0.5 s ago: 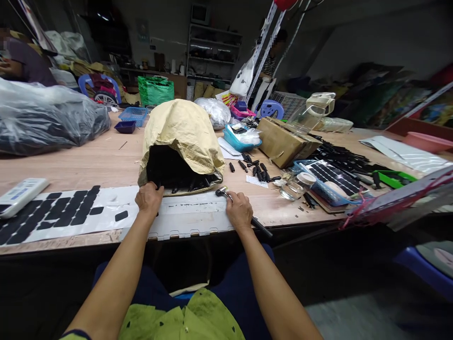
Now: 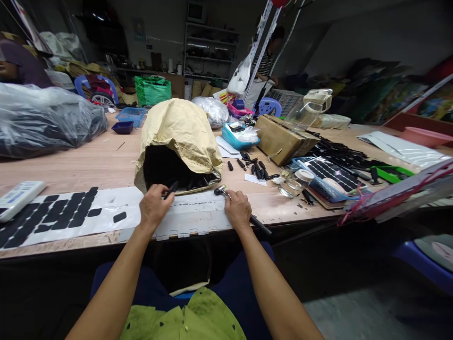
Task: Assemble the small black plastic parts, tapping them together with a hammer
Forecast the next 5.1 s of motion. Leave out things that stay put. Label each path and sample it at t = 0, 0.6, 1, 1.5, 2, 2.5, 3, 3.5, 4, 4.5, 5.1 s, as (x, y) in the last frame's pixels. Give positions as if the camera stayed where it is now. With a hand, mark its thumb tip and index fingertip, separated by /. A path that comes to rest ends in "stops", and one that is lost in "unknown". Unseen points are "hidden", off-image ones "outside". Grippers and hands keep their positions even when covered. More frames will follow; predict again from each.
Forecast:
small hammer with black handle: (231, 199) (232, 198) (217, 206) (210, 208) (231, 201) (233, 201) (232, 202) (232, 201) (232, 200) (231, 200) (218, 205)
slim black plastic part: (171, 190) (196, 206) (196, 205) (195, 205) (196, 206) (221, 267) hidden hidden hidden hidden hidden
left hand: (172, 193)/(170, 191) (195, 208)/(195, 205) (195, 207)/(197, 206) (195, 207)/(197, 205) (196, 210)/(197, 204) (213, 265)/(218, 258) unknown
right hand: (228, 198)/(226, 192) (230, 197)/(226, 192) (218, 206)/(212, 199) (211, 208)/(206, 201) (229, 200)/(225, 194) (229, 200)/(227, 194) (229, 199)/(227, 194) (229, 200)/(227, 194) (228, 199)/(227, 194) (228, 199)/(227, 194) (220, 204)/(214, 198)

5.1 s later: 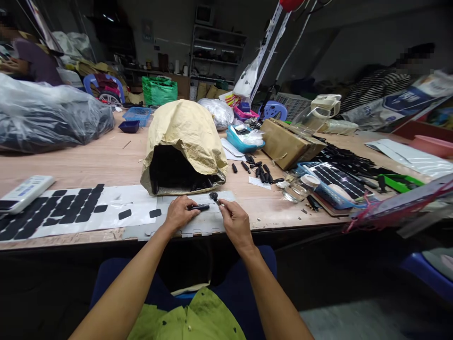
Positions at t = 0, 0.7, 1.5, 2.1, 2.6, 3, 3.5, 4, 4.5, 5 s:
small hammer with black handle: (222, 207) (210, 215) (237, 201) (238, 202) (238, 201) (238, 200) (238, 201) (238, 201) (238, 201) (226, 203)
slim black plastic part: hidden hidden hidden hidden hidden hidden hidden (217, 182) (198, 204) (198, 203)
left hand: (198, 211)/(198, 207) (198, 211)/(198, 210) (199, 213)/(196, 209) (209, 235)/(213, 237) (187, 262)/(187, 251) (222, 249)/(226, 246) (209, 183)/(213, 182) (215, 186)/(218, 182) (200, 207)/(200, 201) (199, 207)/(201, 203)
right hand: (224, 206)/(218, 200) (209, 211)/(203, 205) (235, 200)/(233, 194) (235, 200)/(234, 195) (235, 200)/(234, 195) (235, 200)/(234, 195) (234, 200)/(233, 195) (234, 200)/(234, 195) (234, 200)/(234, 195) (227, 204)/(222, 197)

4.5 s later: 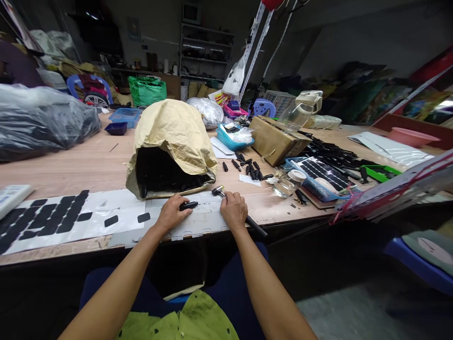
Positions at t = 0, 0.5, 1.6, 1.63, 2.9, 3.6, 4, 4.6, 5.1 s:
small hammer with black handle: (228, 200) (215, 203) (223, 200) (225, 201) (240, 214) stops
right hand: (225, 198)/(224, 194) (217, 204)/(212, 196) (225, 201)/(218, 194) (228, 201)/(221, 194) (193, 208)/(193, 203) (192, 211)/(194, 211) (192, 211)/(193, 201) (193, 209)/(195, 202) (193, 211)/(194, 206)

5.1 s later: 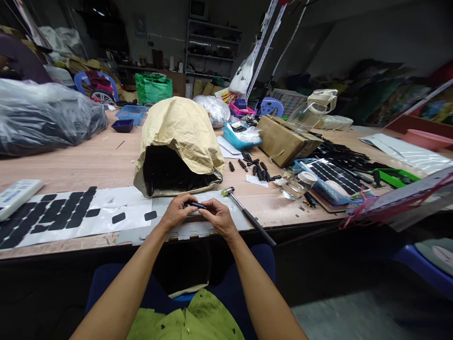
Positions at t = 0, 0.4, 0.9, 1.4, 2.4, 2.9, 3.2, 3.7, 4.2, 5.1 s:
left hand: (197, 207)/(198, 203) (196, 208)/(197, 203) (195, 207)/(195, 202) (196, 206)/(200, 202) (196, 206)/(202, 202) (196, 205)/(203, 202) (197, 205)/(202, 201) (201, 205)/(206, 204) (200, 204)/(204, 205) (197, 207)/(201, 191)
right hand: (199, 210)/(200, 205) (199, 210)/(200, 203) (202, 208)/(203, 200) (205, 203)/(204, 203) (204, 204)/(202, 201) (204, 203)/(202, 201) (204, 203)/(203, 200) (204, 203)/(203, 201) (206, 201)/(204, 199) (199, 207)/(200, 201)

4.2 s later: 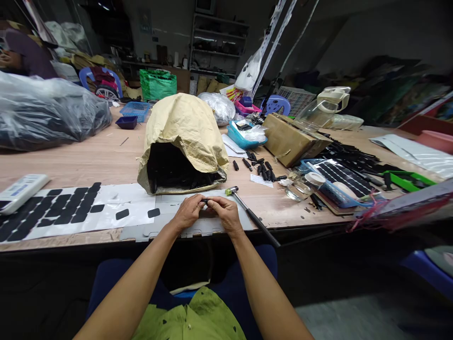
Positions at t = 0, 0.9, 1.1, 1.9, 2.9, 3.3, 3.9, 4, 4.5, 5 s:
left hand: (203, 203)/(207, 204) (201, 205)/(204, 189) (201, 207)/(204, 189) (203, 204)/(206, 200) (201, 205)/(202, 201) (201, 206)/(202, 201) (203, 203)/(204, 198) (203, 202)/(205, 199) (203, 198)/(200, 211) (203, 197)/(199, 212)
right hand: (209, 200)/(207, 198) (203, 205)/(203, 199) (203, 204)/(204, 202) (207, 206)/(209, 197) (207, 205)/(207, 199) (206, 207)/(208, 200) (207, 206)/(208, 198) (207, 206)/(208, 198) (207, 206)/(208, 199) (204, 208)/(206, 207)

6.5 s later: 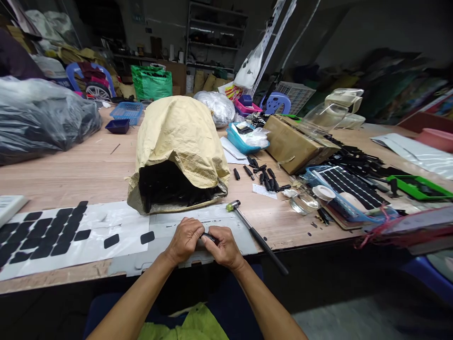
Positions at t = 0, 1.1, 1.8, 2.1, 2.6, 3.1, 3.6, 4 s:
slim black plastic part: (209, 237) (208, 243) (203, 232) (199, 228) (200, 227) stops
left hand: (203, 228)/(199, 239) (204, 230)/(196, 246) (201, 225)/(200, 227) (195, 222)/(195, 221) (193, 219)/(195, 219) (197, 222)/(199, 220) (198, 228)/(204, 225) (199, 225)/(203, 221)
right hand: (203, 237)/(216, 245) (203, 245)/(216, 251) (201, 238)/(210, 240) (199, 236)/(210, 239) (197, 234)/(208, 239) (199, 231)/(207, 239) (202, 233)/(207, 240) (201, 232)/(211, 238)

